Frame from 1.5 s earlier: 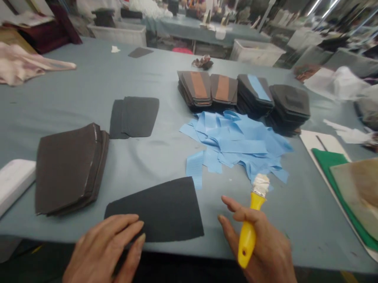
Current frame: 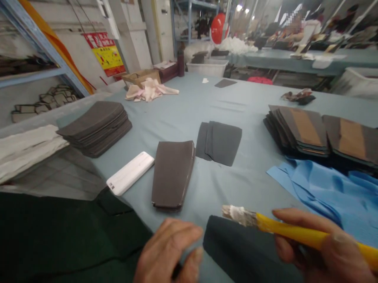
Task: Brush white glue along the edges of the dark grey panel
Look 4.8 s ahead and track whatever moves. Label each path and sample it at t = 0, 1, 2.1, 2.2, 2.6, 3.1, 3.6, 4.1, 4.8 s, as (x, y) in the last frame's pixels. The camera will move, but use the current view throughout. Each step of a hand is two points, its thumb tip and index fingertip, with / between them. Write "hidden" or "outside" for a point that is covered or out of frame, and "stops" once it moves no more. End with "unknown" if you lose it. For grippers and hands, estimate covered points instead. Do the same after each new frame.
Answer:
yellow-handled glue brush: (289, 230) (218, 133) (219, 131) (216, 130) (216, 135) (217, 139) (216, 144) (216, 160) (212, 198)
left hand: (192, 244)/(203, 234) (168, 176)/(175, 168) (168, 175)/(175, 167) (168, 175)/(176, 168) (169, 175)/(176, 168) (169, 175)/(176, 168) (169, 175)/(175, 169) (170, 176)/(176, 169) (172, 177)/(176, 169)
right hand: (327, 231)/(282, 215) (209, 122)/(210, 135) (212, 123)/(209, 134) (210, 121)/(207, 133) (207, 127)/(206, 139) (210, 130)/(208, 143) (206, 133)/(207, 149) (206, 150)/(204, 166) (196, 184)/(195, 208)

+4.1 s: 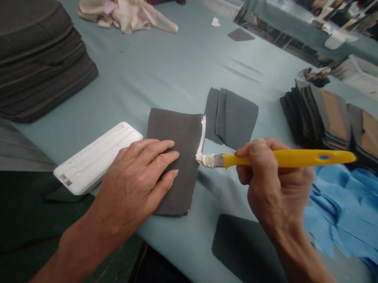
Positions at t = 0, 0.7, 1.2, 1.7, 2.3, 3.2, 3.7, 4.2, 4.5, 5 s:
yellow-handled glue brush: (272, 159) (289, 247) (296, 248) (260, 204) (217, 152) (178, 120) (174, 92) (182, 65) (213, 79) (255, 176)
left hand: (173, 169)/(178, 156) (175, 170)/(178, 156) (174, 173)/(180, 158) (219, 215)/(206, 179) (209, 238)/(198, 191) (193, 206)/(198, 193) unknown
right hand: (250, 138)/(237, 162) (247, 209)/(229, 239) (280, 236)/(268, 247) unknown

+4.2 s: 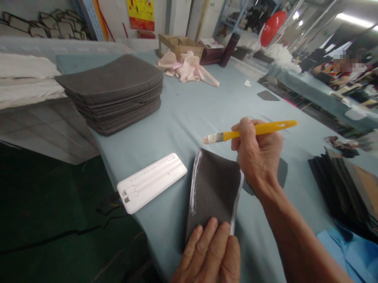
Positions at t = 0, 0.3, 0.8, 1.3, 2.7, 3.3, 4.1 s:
yellow-handled glue brush: (249, 131) (284, 155) (336, 265) (267, 219) outside outside outside
right hand: (240, 119)/(230, 134) (274, 135)/(255, 151) (334, 230)/(310, 247) (251, 196)/(239, 210) outside outside outside

